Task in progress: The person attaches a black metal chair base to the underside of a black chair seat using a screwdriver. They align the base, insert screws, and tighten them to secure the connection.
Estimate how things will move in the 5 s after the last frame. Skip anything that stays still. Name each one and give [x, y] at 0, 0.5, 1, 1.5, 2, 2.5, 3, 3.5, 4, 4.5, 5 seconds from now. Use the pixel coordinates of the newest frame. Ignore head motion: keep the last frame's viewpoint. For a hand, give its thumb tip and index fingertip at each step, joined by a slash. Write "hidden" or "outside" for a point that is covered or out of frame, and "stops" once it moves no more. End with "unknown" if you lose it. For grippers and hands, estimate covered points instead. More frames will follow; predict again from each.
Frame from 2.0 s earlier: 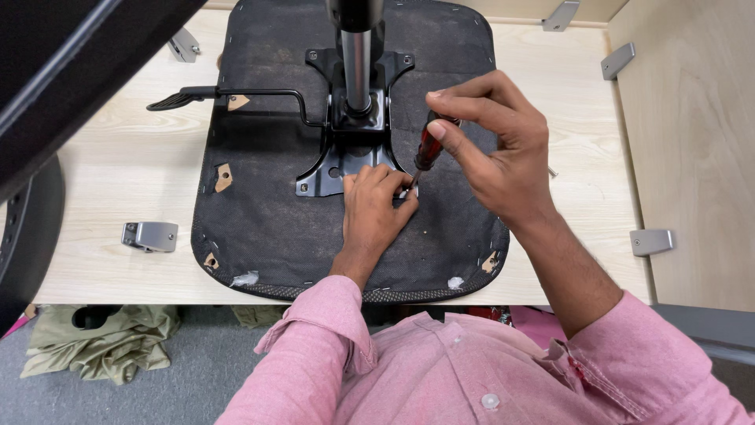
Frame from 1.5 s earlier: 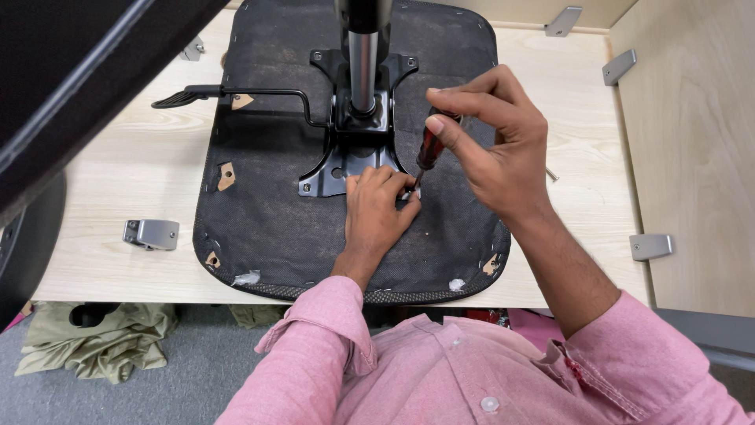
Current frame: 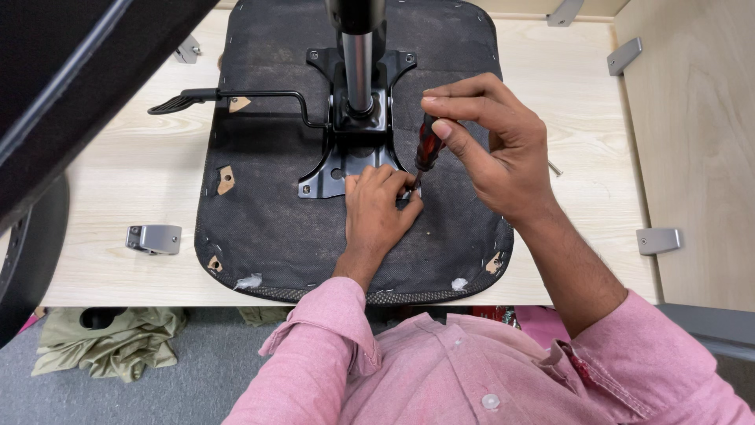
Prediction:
red and black screwdriver: [428, 148] [432, 145] [425, 154] [433, 146] [436, 145] [429, 149] [446, 146] [437, 154] [427, 157] [445, 144] [436, 152]
right hand: [435, 128]/[429, 111] [450, 134]/[437, 105] [437, 143]/[426, 117] [451, 133]/[438, 109] [456, 126]/[437, 93] [442, 131]/[425, 99] [453, 120]/[446, 87] [437, 140]/[431, 107] [431, 135]/[417, 104] [456, 123]/[451, 82] [445, 137]/[430, 113]

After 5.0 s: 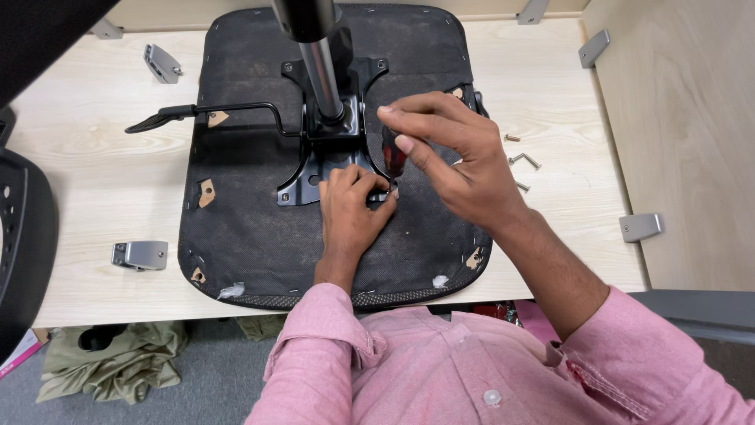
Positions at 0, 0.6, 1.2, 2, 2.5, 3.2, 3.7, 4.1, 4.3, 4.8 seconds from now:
red and black screwdriver: [393, 155] [395, 153] [400, 153] [396, 159] [393, 151] [389, 162] [384, 154] [391, 155] [381, 153] [376, 154]
right hand: [401, 140]/[383, 118] [404, 134]/[392, 111] [401, 127]/[398, 112] [395, 143]/[385, 116] [408, 127]/[385, 96] [404, 143]/[382, 120] [388, 133]/[363, 111] [378, 128]/[368, 108] [395, 131]/[365, 104] [385, 133]/[359, 106]

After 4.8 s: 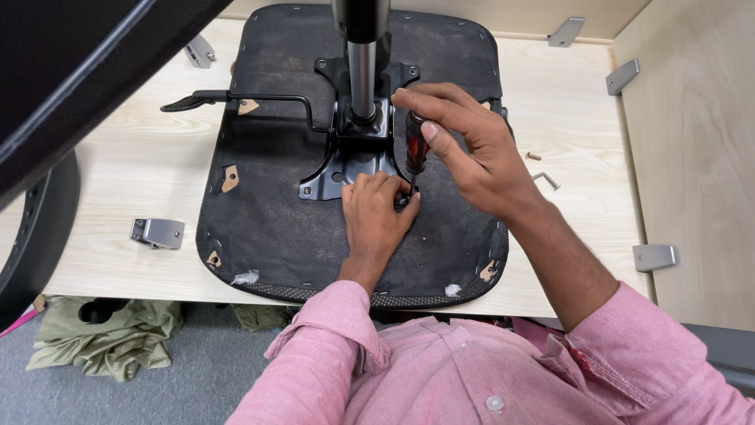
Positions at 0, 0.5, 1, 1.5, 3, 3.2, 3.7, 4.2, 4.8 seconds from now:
right hand: [427, 131]/[405, 102] [439, 125]/[420, 100] [444, 123]/[429, 96] [429, 138]/[428, 114] [445, 141]/[445, 133] [428, 138]/[433, 130] [434, 137]/[424, 116] [445, 131]/[427, 108] [448, 129]/[429, 97]

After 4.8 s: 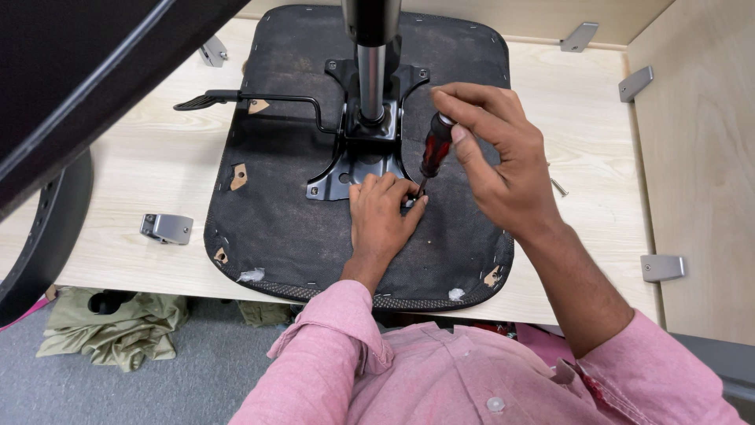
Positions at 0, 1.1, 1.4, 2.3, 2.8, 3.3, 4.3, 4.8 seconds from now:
red and black screwdriver: [434, 152] [430, 156] [432, 155] [435, 163] [439, 167] [441, 168] [442, 158] [454, 154]
right hand: [457, 132]/[438, 99] [444, 138]/[436, 115] [434, 132]/[439, 109] [438, 145]/[445, 126] [446, 146]/[451, 134] [449, 145]/[454, 133] [450, 142]/[450, 121] [471, 134]/[473, 120]

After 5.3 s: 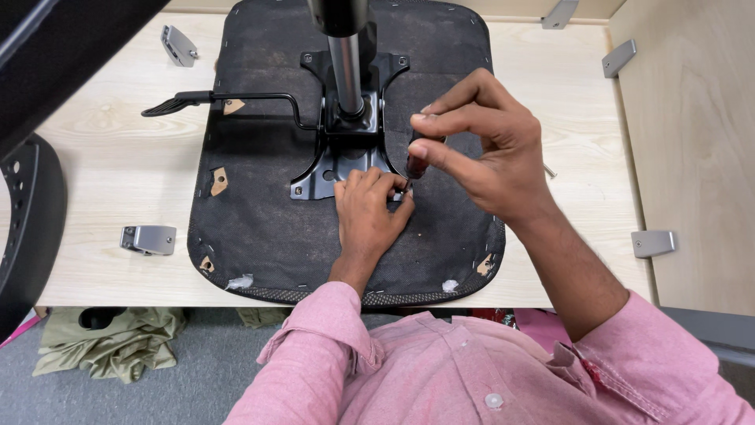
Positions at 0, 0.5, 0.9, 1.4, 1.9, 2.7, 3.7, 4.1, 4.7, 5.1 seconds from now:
red and black screwdriver: [416, 162] [410, 161] [413, 158] [418, 153] [434, 159] [413, 163] [409, 157] [420, 154] [419, 159] [413, 166]
right hand: [414, 148]/[417, 130] [403, 157]/[398, 130] [425, 146]/[408, 131] [432, 138]/[416, 110] [439, 140]/[435, 113] [415, 141]/[405, 121] [417, 145]/[401, 120] [438, 130]/[425, 107] [436, 145]/[421, 122] [409, 146]/[409, 123]

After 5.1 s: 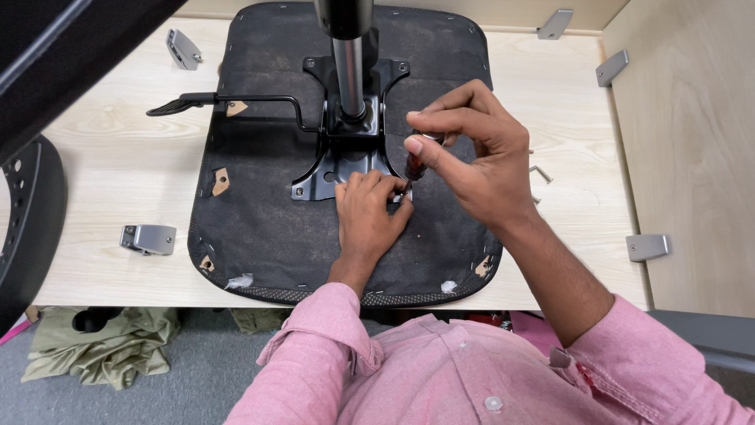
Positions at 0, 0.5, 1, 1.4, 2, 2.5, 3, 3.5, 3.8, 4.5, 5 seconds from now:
red and black screwdriver: [415, 163] [418, 161] [425, 146] [414, 159] [418, 156] [420, 155] [426, 156] [427, 155] [426, 147] [413, 162] [416, 157]
right hand: [412, 143]/[412, 122] [420, 147]/[418, 120] [442, 130]/[430, 96] [412, 160]/[408, 130] [430, 143]/[416, 111] [429, 142]/[429, 125] [430, 136]/[440, 124] [429, 135]/[435, 126] [446, 140]/[439, 121] [427, 160]/[408, 137] [432, 154]/[415, 124]

